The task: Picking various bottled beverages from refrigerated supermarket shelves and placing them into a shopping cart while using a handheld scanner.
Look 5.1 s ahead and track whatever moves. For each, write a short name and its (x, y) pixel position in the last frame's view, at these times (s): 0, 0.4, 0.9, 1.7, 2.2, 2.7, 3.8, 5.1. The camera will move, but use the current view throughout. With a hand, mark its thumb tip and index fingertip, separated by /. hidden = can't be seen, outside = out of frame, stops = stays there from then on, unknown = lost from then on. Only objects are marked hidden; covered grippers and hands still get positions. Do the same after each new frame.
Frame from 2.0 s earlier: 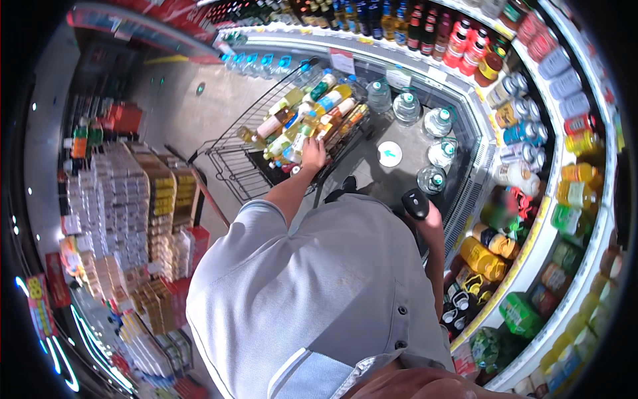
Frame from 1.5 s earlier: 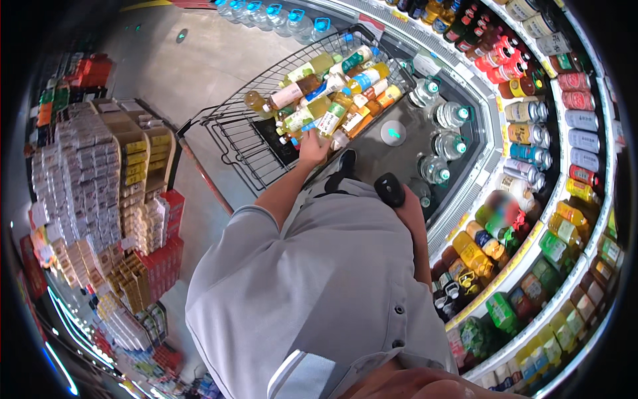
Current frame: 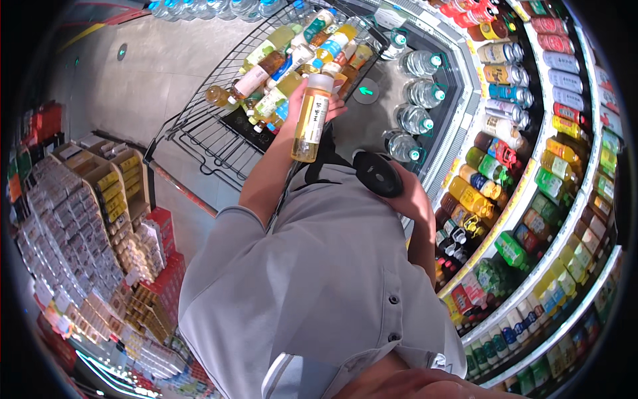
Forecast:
black handheld scanner: (378, 174) (398, 192) (456, 208) (476, 214) (492, 193) (507, 158) (508, 162) (462, 188)
yellow tea bottle with wide white cap: (312, 118) (343, 116) (429, 135) (495, 185) (516, 168) (598, 141) (606, 173) hidden
left hand: (304, 76)/(343, 82) (342, 73)/(387, 86) (454, 92)/(474, 119) (515, 183)/(514, 174) (532, 167)/(526, 160) (606, 139)/(606, 131) (596, 171)/(603, 161) (456, 125)/(452, 117)
right hand: (378, 190)/(381, 167) (397, 209)/(400, 182) (443, 219)/(455, 199) (472, 212)/(479, 200) (489, 187)/(491, 186) (503, 151)/(510, 150) (506, 156)/(509, 158) (457, 198)/(464, 183)

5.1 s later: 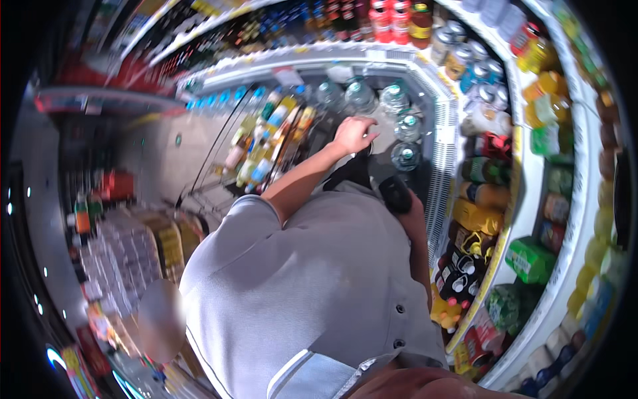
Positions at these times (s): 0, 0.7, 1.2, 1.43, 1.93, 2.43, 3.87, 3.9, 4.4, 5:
black handheld scanner: (395, 194) (327, 161) (312, 157) (310, 154) (302, 142) (302, 157) (328, 160) (331, 160) (414, 198) (439, 202)
brown tea bottle with pale pink label: (236, 155) (236, 155) (243, 151) (236, 152) (237, 134) (255, 119) (316, 121) (321, 119) (415, 155) (458, 165)
left hand: (375, 135)/(372, 130) (267, 163)/(270, 165) (238, 152)/(247, 152) (236, 154)/(243, 152) (240, 125)/(255, 118) (271, 109)/(290, 111) (317, 98)/(334, 106) (322, 95)/(340, 103) (416, 115)/(436, 117) (461, 153)/(469, 132)
right hand: (390, 206)/(397, 188) (322, 172)/(331, 159) (309, 169)/(313, 153) (309, 164)/(310, 147) (300, 156)/(301, 138) (302, 172)/(303, 146) (309, 169)/(324, 153) (313, 169)/(327, 154) (397, 191)/(408, 182) (427, 195)/(442, 194)

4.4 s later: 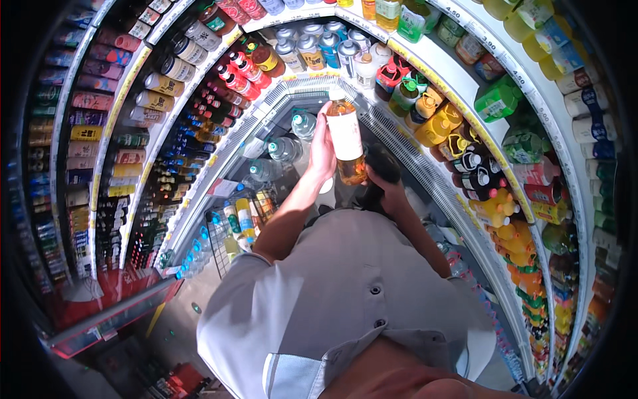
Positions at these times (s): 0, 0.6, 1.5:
black handheld scanner: (383, 166) (400, 148) (402, 153)
brown tea bottle with pale pink label: (346, 138) (372, 114) outside
left hand: (319, 115)/(332, 102) (373, 102)/(362, 85) outside
right hand: (367, 175)/(368, 162) (388, 153)/(396, 141) (384, 154)/(402, 145)

